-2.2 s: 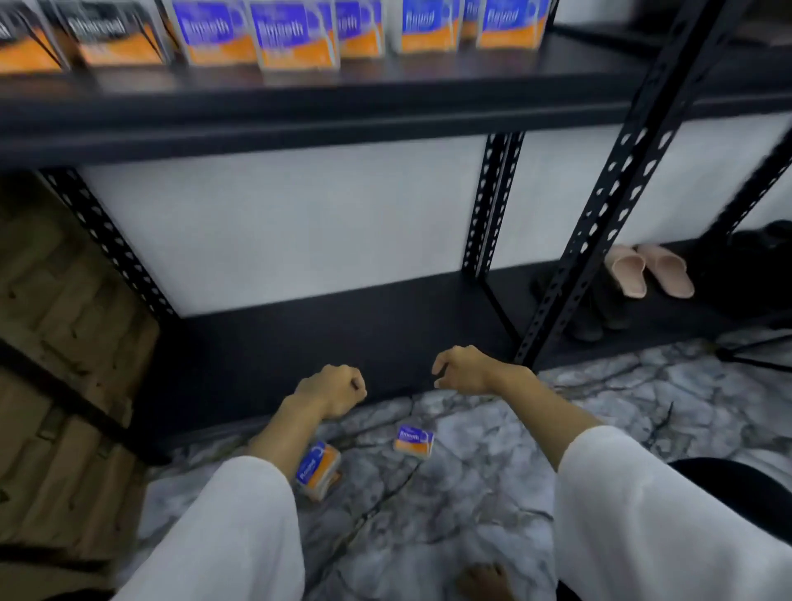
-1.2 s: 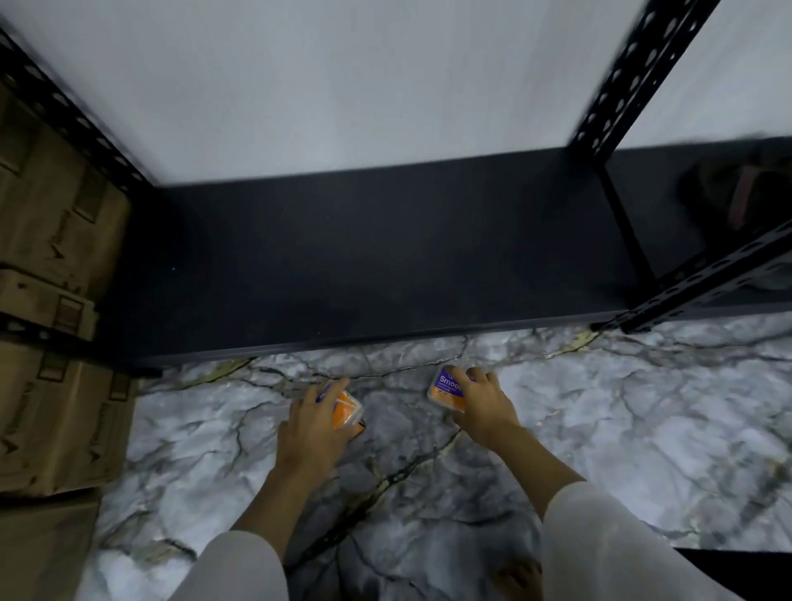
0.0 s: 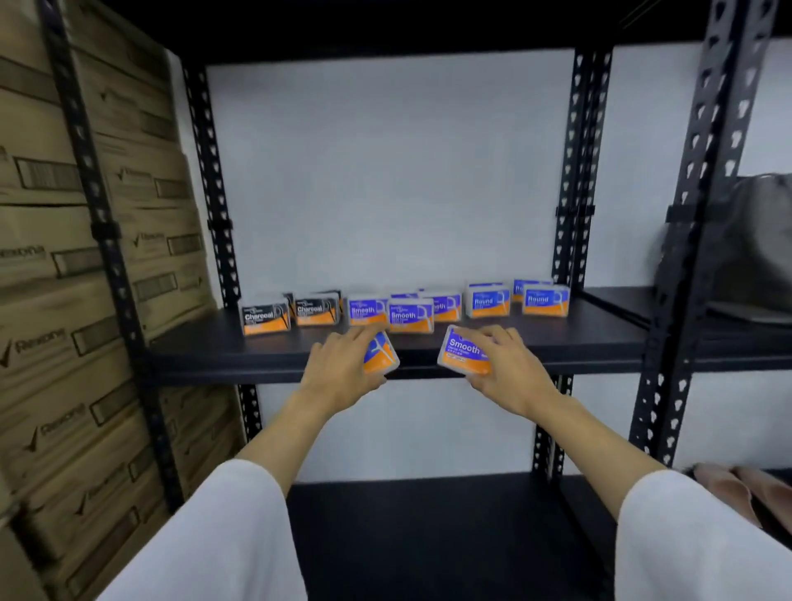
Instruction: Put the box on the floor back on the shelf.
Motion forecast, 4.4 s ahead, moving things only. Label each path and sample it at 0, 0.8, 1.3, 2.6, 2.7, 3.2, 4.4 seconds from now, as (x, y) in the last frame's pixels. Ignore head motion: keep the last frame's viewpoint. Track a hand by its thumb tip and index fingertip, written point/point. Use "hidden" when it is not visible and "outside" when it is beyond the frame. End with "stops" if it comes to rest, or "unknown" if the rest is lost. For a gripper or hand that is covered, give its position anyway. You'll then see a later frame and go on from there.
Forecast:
blue and orange Round flosser box: (379, 354) (363, 321) (361, 324) (475, 289) (522, 296) (542, 317) (538, 303)
purple and orange Smooth flosser box: (465, 352) (462, 317) stops
left hand: (385, 370)/(380, 316) (379, 338)/(370, 292) (339, 315)/(331, 298) (403, 339)/(393, 338) (418, 340)/(404, 335) stops
right hand: (466, 369)/(462, 317) (462, 321)/(461, 289) (456, 319)/(459, 287) (478, 298)/(479, 267) (519, 306)/(519, 274) (542, 322)/(542, 293) (542, 312)/(547, 283)

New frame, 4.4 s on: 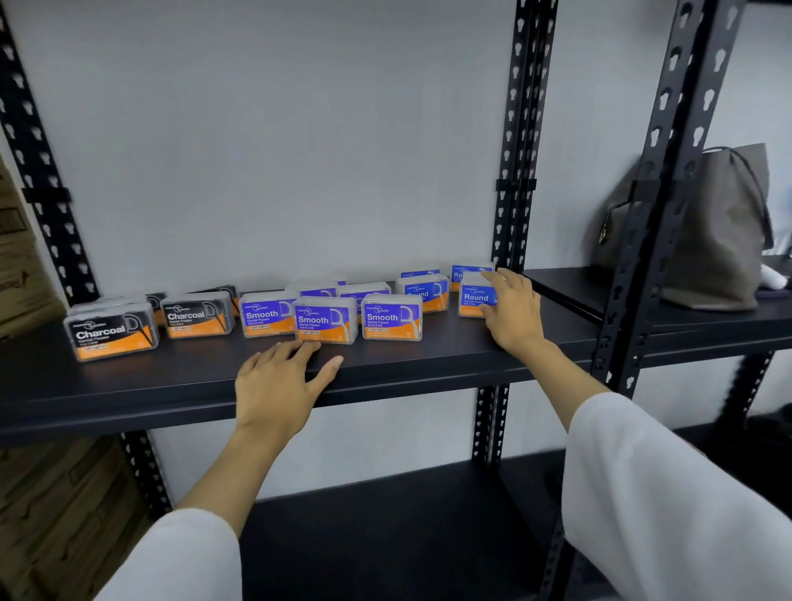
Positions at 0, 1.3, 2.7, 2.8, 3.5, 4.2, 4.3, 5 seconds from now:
blue and orange Round flosser box: hidden outside outside outside outside (36, 435) (11, 414) (77, 354)
black and orange Charcoal flosser box: hidden hidden outside outside (279, 568) (208, 383) (193, 358) (181, 328)
left hand: (333, 359)/(312, 346) outside outside outside outside/(165, 551) (49, 461)/(49, 361) (30, 441)/(28, 344) (81, 370)/(75, 307)
right hand: (485, 307)/(490, 271) (371, 600)/(369, 584) outside outside (294, 587)/(266, 528) (212, 404)/(196, 332) (196, 385)/(183, 315) (200, 336)/(174, 301)

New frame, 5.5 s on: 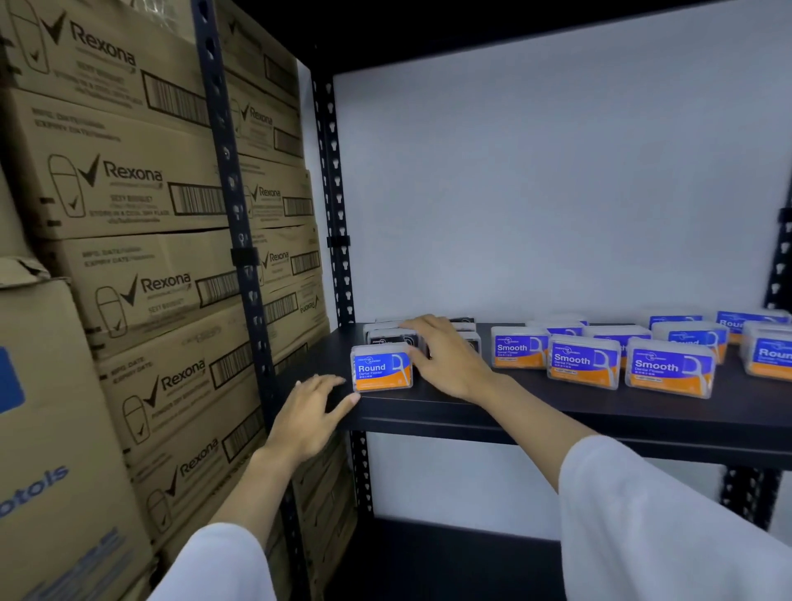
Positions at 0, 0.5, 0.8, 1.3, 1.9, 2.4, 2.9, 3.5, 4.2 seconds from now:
blue and orange Round flosser box: (381, 368) (414, 363) (586, 335) outside outside outside outside stops
blue and orange Round flosser box: (676, 321) (676, 321) (676, 321) (676, 321) (676, 321) (676, 321) (676, 321) (676, 321) (720, 329)
left hand: (358, 392)/(343, 371) (371, 399)/(368, 378) (513, 394)/(512, 385) (574, 402)/(561, 389) (579, 397)/(564, 387) (717, 327)/(699, 314) (718, 301)/(707, 287) (672, 308)/(678, 297) (710, 318)/(715, 309)
right hand: (408, 344)/(401, 318) (430, 365)/(424, 332) (600, 343)/(595, 307) outside outside outside outside (777, 305)/(766, 291) outside/(773, 316)

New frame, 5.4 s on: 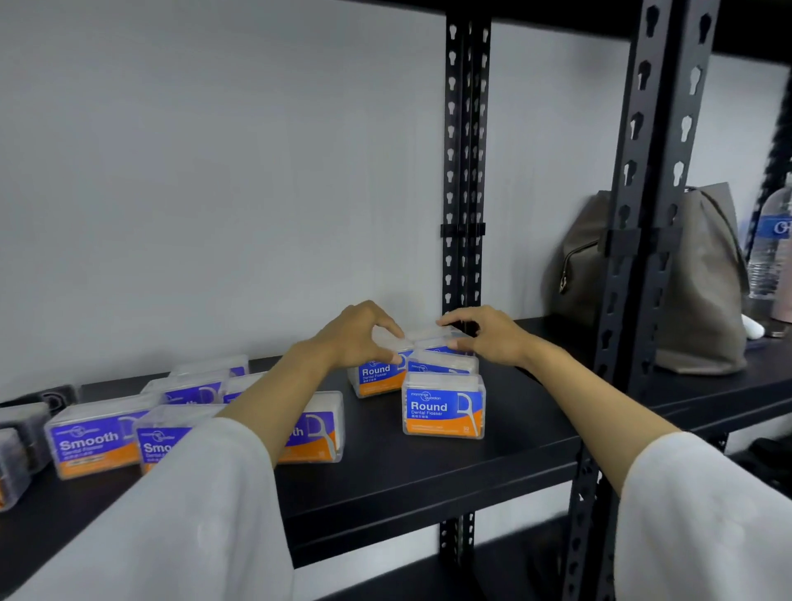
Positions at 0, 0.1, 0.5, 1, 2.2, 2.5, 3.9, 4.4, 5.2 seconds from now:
blue and orange Round flosser box: (443, 364) (443, 364) (443, 364) (447, 364) (461, 377) (461, 378) (478, 388) stops
purple and orange Smooth flosser box: (309, 429) (309, 429) (309, 429) (309, 429) (309, 429) (309, 429) (309, 429) (309, 429) (281, 433)
blue and orange Round flosser box: (443, 406) (443, 406) (443, 406) (442, 406) (394, 388) (394, 387) (405, 400) stops
purple and orange Smooth flosser box: (167, 439) (167, 439) (167, 439) (167, 439) (167, 439) (167, 439) (167, 439) (167, 439) (171, 456)
left hand: (399, 355)/(401, 328) (395, 353)/(394, 323) (389, 355)/(384, 334) (429, 382)/(432, 367) (393, 378)/(392, 354) (393, 369)/(392, 342) (399, 384)/(386, 346) (339, 347)/(342, 337) (155, 455)/(177, 404)
right hand: (451, 342)/(438, 320) (449, 343)/(435, 323) (449, 347)/(433, 332) (460, 352)/(444, 347) (464, 370)/(456, 352) (448, 363)/(443, 335) (448, 391)/(434, 340) (396, 362)/(391, 331) (264, 424)/(259, 392)

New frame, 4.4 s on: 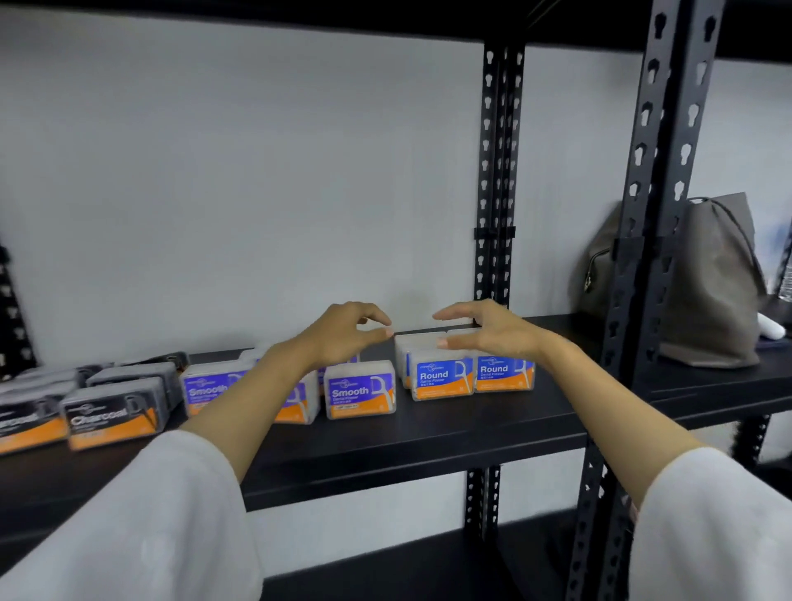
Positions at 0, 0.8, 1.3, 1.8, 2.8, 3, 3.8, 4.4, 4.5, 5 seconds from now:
purple and orange Smooth flosser box: (360, 390) (345, 393) (334, 393) stops
purple and orange Smooth flosser box: (292, 400) (263, 405) stops
purple and orange Smooth flosser box: (215, 388) (215, 388) (219, 389) (248, 378) (262, 371) (264, 370) stops
purple and orange Smooth flosser box: (287, 345) (287, 345) (287, 345) (287, 345) hidden hidden (315, 346) (340, 348) (339, 347) (329, 350)
left hand: (392, 328)/(393, 322) (261, 399)/(273, 365) (214, 367)/(229, 355) (221, 368)/(236, 365) (265, 385)/(266, 359) (258, 345)/(263, 340) (260, 353)/(267, 351) (265, 365)/(270, 354) (269, 364)/(271, 354) (276, 390)/(273, 348)
right hand: (437, 341)/(432, 318) (337, 383)/(331, 360) (322, 352)/(321, 336) (341, 351)/(337, 347) (323, 384)/(322, 349) (315, 338)/(317, 331) (333, 346)/(326, 337) (366, 345)/(352, 341) (358, 341)/(348, 342) (326, 373)/(328, 339)

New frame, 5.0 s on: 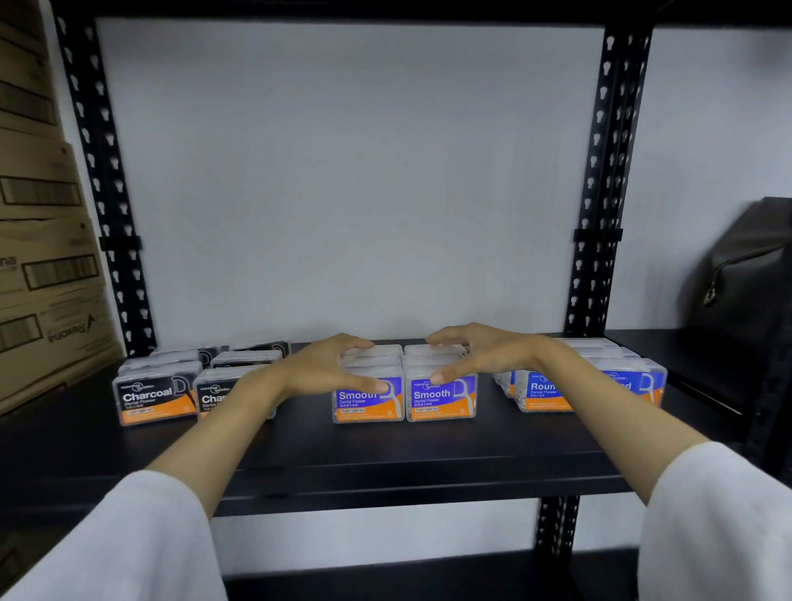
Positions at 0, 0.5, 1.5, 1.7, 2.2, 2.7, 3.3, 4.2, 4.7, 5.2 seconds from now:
black and orange Charcoal flosser box: (230, 394) (230, 394) (230, 394) (230, 394) (236, 394) (248, 395) stops
black and orange Charcoal flosser box: (156, 395) (156, 395) (156, 395) (156, 395) (166, 395) (172, 398) (173, 403) (168, 403) stops
left hand: (384, 387)/(374, 344) (386, 399)/(377, 345) (389, 395)/(379, 338) (361, 371)/(356, 344) (157, 377)/(174, 359) (154, 393)/(172, 358) (166, 393)/(181, 364) (161, 362)/(170, 357) (181, 355)/(185, 365) (175, 396)/(188, 363)
right hand: (433, 374)/(428, 338) (432, 386)/(429, 336) (423, 374)/(423, 336) (390, 349)/(389, 326) (249, 371)/(245, 350) (249, 388)/(242, 365) (246, 393)/(237, 369) (264, 357)/(258, 351) (272, 362)/(259, 361) (240, 396)/(244, 359)

